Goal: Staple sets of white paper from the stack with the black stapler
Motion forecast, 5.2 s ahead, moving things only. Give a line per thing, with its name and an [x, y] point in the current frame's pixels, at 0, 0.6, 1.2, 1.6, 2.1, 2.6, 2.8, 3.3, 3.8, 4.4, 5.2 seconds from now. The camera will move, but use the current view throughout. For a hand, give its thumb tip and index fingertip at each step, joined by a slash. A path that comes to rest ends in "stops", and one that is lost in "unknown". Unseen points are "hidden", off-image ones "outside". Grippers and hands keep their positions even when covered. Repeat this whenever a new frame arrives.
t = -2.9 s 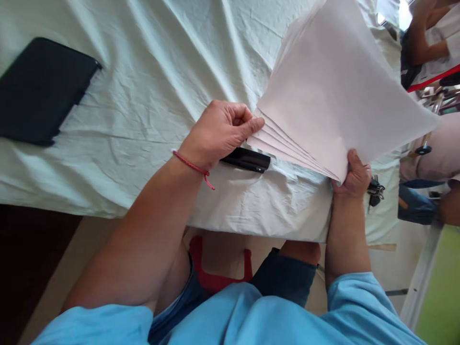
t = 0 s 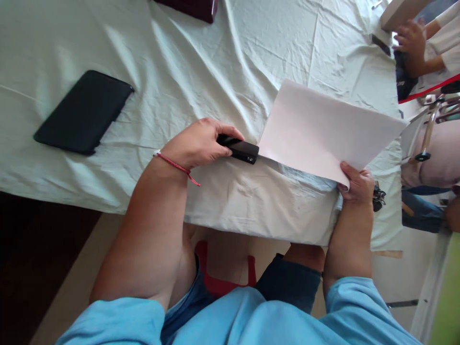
stack of white paper: [322, 132] [313, 137] [316, 144] [317, 142] [315, 141] [316, 138] [320, 135] [331, 120] [327, 120] [316, 142] [327, 127]
black stapler: [237, 149] [238, 146] [240, 147] [240, 147] [242, 150] [248, 159] [257, 175] [257, 171] stops
left hand: [233, 153]/[244, 145] [244, 146]/[246, 142] [245, 147]/[247, 142] [245, 146]/[247, 142] [248, 152]/[249, 148] [253, 162]/[254, 160] [263, 167]/[261, 167] [263, 146]/[261, 149] unknown
right hand: [339, 162]/[345, 160] [332, 163]/[338, 161] [336, 167]/[342, 162] [337, 167]/[344, 162] [335, 166]/[340, 161] [335, 161]/[341, 158] [339, 159]/[346, 157] [348, 157]/[354, 155] [346, 159]/[353, 158] [335, 166]/[342, 166] [343, 164]/[353, 164]

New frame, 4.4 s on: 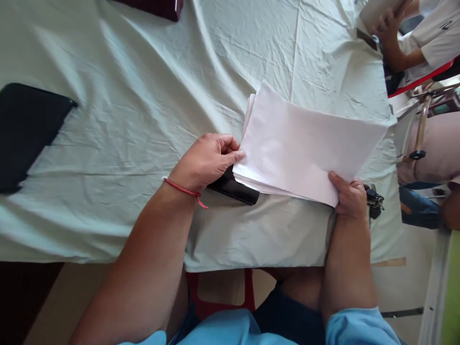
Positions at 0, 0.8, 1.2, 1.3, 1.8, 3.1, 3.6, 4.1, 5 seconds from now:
stack of white paper: [305, 149] [317, 133] [331, 116] [351, 103] [333, 126] [336, 124] [330, 118] [328, 123] [319, 143]
black stapler: [234, 190] [234, 190] [234, 190] [234, 190] [234, 190] [234, 190] [234, 190] [234, 190] [244, 185]
left hand: [245, 154]/[240, 160] [250, 153]/[243, 155] [248, 149]/[244, 150] [240, 149]/[244, 143] [236, 156]/[248, 144] unknown
right hand: [329, 172]/[336, 171] [338, 170]/[349, 169] [346, 170]/[355, 168] [348, 173]/[360, 170] [336, 179]/[355, 172] [336, 179]/[357, 170] [343, 174]/[356, 171] [345, 171]/[355, 168] [336, 173]/[349, 178]

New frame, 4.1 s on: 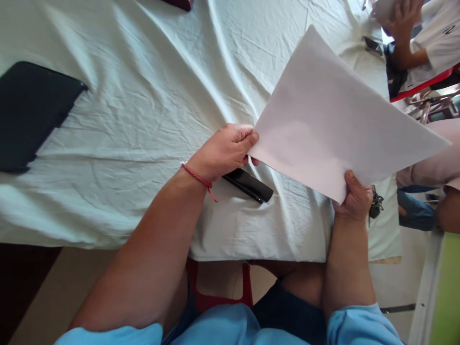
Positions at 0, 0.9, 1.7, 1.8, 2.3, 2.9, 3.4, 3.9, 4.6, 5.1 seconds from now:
stack of white paper: [335, 121] [322, 142] [319, 150] [318, 151] [323, 148] [342, 125] [323, 137] [320, 138] [334, 136] [337, 134]
black stapler: [249, 184] [251, 178] [240, 160] [241, 160] [244, 168] [247, 184] stops
left hand: [262, 137]/[256, 154] [249, 184]/[255, 178] [246, 158]/[247, 157] [246, 159]/[247, 158] [251, 168]/[248, 169] [265, 154]/[257, 152] [263, 152]/[249, 161] [259, 157]/[249, 160] [260, 166]/[250, 161] [255, 165]/[248, 159]
right hand: [347, 170]/[356, 168] [338, 171]/[349, 177] [336, 176]/[346, 175] [336, 176]/[345, 174] [340, 172]/[348, 172] [352, 171]/[360, 171] [343, 168]/[349, 170] [341, 168]/[348, 168] [346, 171]/[348, 170] [345, 172]/[349, 174]

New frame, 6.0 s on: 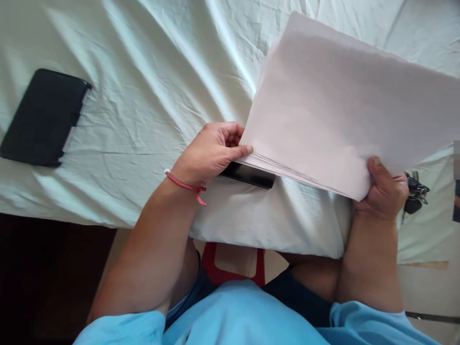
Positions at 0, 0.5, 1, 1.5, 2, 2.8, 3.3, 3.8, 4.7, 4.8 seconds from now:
stack of white paper: [341, 110] [336, 117] [353, 94] [348, 97] [350, 92] [355, 94] [349, 92] [354, 92] [348, 114] [350, 116]
black stapler: [247, 174] [247, 174] [247, 174] [247, 174] [247, 174] [247, 174] [247, 174] [247, 174] [245, 171] [241, 165]
left hand: [260, 149]/[253, 148] [257, 138]/[245, 148] [249, 142]/[245, 133] [242, 141]/[250, 131] [250, 117]/[243, 132] [262, 110]/[240, 120] [256, 97]/[260, 109] [250, 112]/[256, 123] [235, 174]/[241, 163] [233, 166]/[240, 159]
right hand: [369, 159]/[381, 154] [366, 155]/[373, 155] [372, 159]/[380, 156] [363, 163]/[380, 160] [366, 165]/[384, 162] [367, 169]/[394, 163] [361, 165]/[381, 160] unknown

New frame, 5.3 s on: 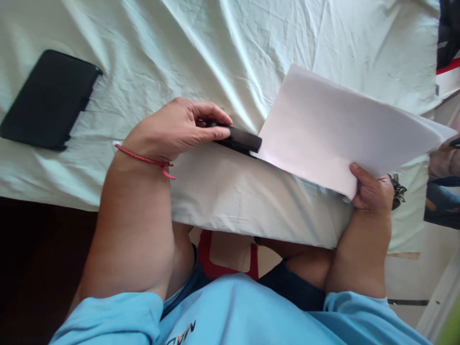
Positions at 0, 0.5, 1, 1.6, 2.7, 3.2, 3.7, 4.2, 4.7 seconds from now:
stack of white paper: [341, 129] [339, 128] [340, 123] [344, 108] [341, 109] [341, 104] [341, 103] [343, 103] [339, 104]
black stapler: [232, 137] [237, 140] [241, 172] stops
left hand: [234, 135]/[233, 126] [246, 139]/[243, 140] [255, 143]/[243, 151] [268, 145]/[259, 145] [265, 146]/[252, 142] [268, 117]/[252, 128] [276, 116]/[252, 129] unknown
right hand: [348, 165]/[362, 161] [347, 164]/[361, 160] [358, 160]/[370, 155] [361, 160]/[374, 156] [366, 158]/[371, 154] [368, 158]/[373, 156] [366, 160]/[372, 156] stops

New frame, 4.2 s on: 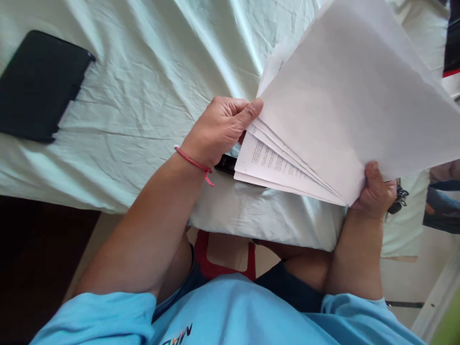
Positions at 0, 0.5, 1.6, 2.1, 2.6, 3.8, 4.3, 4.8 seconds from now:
stack of white paper: [351, 103] [350, 104] [359, 79] [355, 95] [350, 136] [350, 139] [350, 147] [343, 147]
black stapler: [229, 166] [229, 166] [229, 166] [229, 166] [229, 166] [247, 170] [248, 158] [247, 164]
right hand: [370, 163]/[375, 160] [371, 164]/[376, 161] [365, 170]/[386, 165] [351, 169]/[374, 159] [353, 169]/[376, 161] [369, 172]/[382, 167] [364, 175]/[377, 169] [358, 173]/[369, 169]

